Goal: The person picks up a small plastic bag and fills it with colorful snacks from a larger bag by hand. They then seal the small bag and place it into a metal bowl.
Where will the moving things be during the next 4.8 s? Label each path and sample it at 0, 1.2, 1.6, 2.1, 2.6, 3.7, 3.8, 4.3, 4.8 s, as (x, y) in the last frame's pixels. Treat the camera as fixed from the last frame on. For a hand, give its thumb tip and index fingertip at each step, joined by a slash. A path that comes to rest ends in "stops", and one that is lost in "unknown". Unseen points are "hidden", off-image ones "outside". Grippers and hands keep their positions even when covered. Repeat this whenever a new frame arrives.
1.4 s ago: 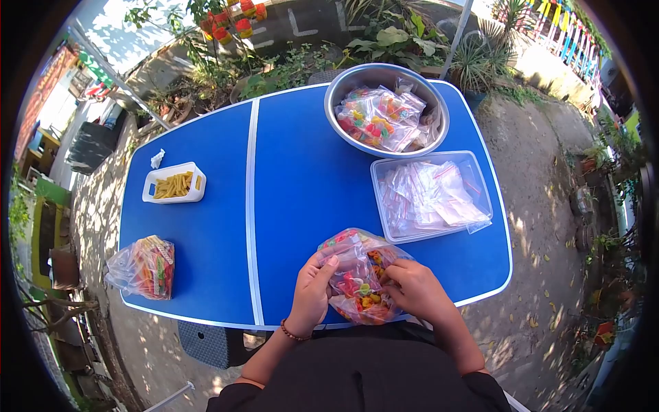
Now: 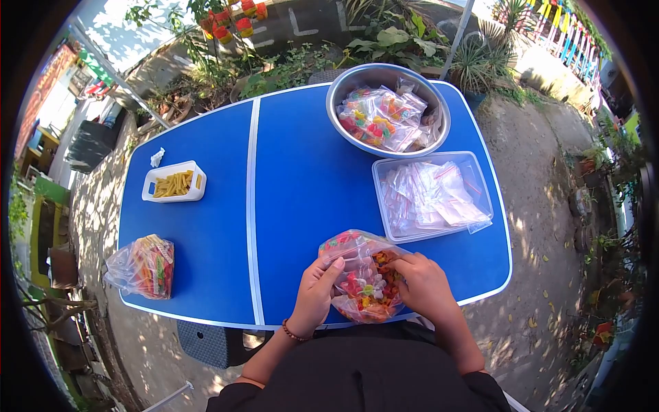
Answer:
small clear zip bag with orange and pink snacks: (353, 269) (359, 286) (368, 283) (371, 288) (372, 291) (379, 276) (381, 273) (398, 241) (390, 187)
left hand: (338, 259)/(352, 248) (370, 287)/(370, 276) (365, 280)/(371, 270) (360, 279)/(360, 274) (373, 285)/(367, 281) (378, 297)/(374, 281) (377, 296)/(373, 275) (362, 262)/(364, 256) (364, 255)/(356, 260)
right hand: (403, 281)/(395, 268) (382, 285)/(385, 276) (393, 281)/(392, 269) (393, 282)/(397, 279) (384, 287)/(388, 283) (400, 276)/(402, 270) (396, 280)/(394, 269) (407, 256)/(404, 242) (399, 194)/(399, 190)

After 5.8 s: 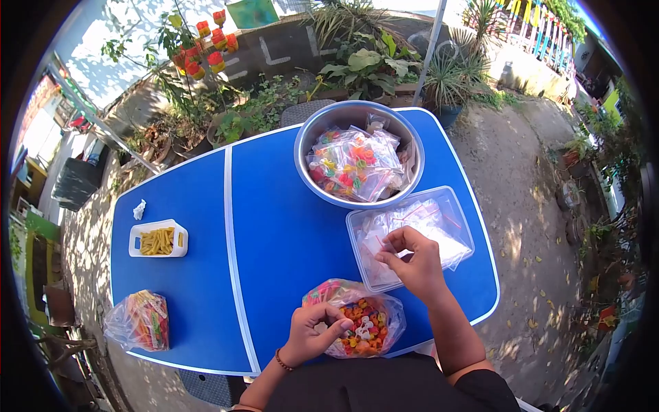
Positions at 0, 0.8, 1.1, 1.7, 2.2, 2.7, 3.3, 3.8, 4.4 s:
small clear zip bag: (375, 260) (366, 297) (353, 329) (331, 328) (333, 324) (332, 322) (347, 341) (335, 326) (346, 335)
left hand: (348, 322)/(343, 325) (361, 335)/(347, 315) (352, 334)/(356, 317) (326, 329)/(330, 319) (328, 324)/(332, 315) (339, 330)/(337, 321) (357, 347)/(357, 331) (328, 321)/(337, 312) (354, 338)/(353, 327)
right hand: (384, 252)/(386, 243) (379, 306)/(389, 301) (358, 340)/(357, 327) (369, 324)/(370, 312) (360, 315)/(363, 306) (369, 315)/(362, 300) (364, 337)/(358, 334) (357, 328)/(359, 319) (378, 321)/(379, 310)

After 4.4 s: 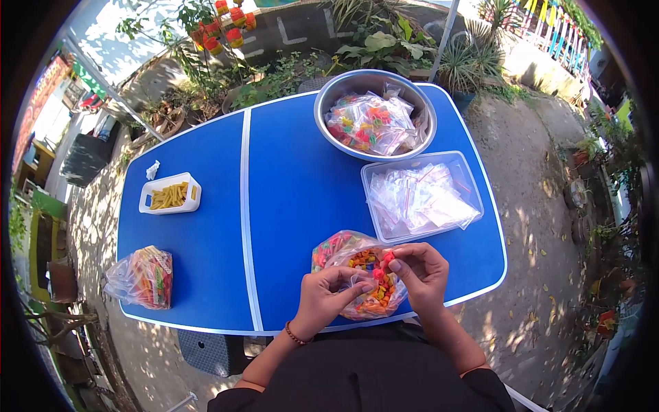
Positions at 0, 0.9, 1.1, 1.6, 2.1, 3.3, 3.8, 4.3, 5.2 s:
small clear zip bag: (357, 283) (357, 284) (360, 283) (358, 276) (353, 273) (353, 273) (360, 278) (371, 284) (340, 266)
red snack pieces: (384, 264) (369, 271) (367, 276) (355, 279) hidden (350, 284) hidden hidden (341, 284)
yellow snack piece: hidden hidden hidden hidden hidden hidden (383, 266) (369, 266) (346, 266)
left hand: (365, 286)/(364, 275) (365, 287)/(366, 271) (368, 290)/(371, 271) (367, 281)/(365, 257) (342, 267)/(354, 258) (348, 265)/(357, 261) (365, 281)/(363, 267) (370, 289)/(371, 272) (319, 252)/(344, 241)
right hand: (391, 265)/(393, 253) (376, 279)/(378, 276) (379, 282)/(379, 280) (390, 271)/(385, 264) (377, 277)/(381, 269) (378, 278)/(376, 271) (391, 271)/(389, 259) (377, 284)/(374, 276) (371, 278)/(373, 273)

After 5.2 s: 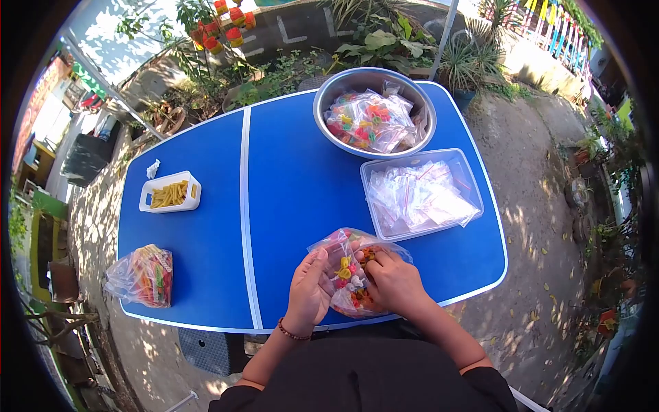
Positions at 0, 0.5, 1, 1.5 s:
small clear zip bag: (339, 264) (329, 259) (330, 264) (355, 285)
left hand: (318, 249)/(343, 238) (307, 248)/(333, 237) (315, 252)/(336, 242) (366, 290)/(362, 276)

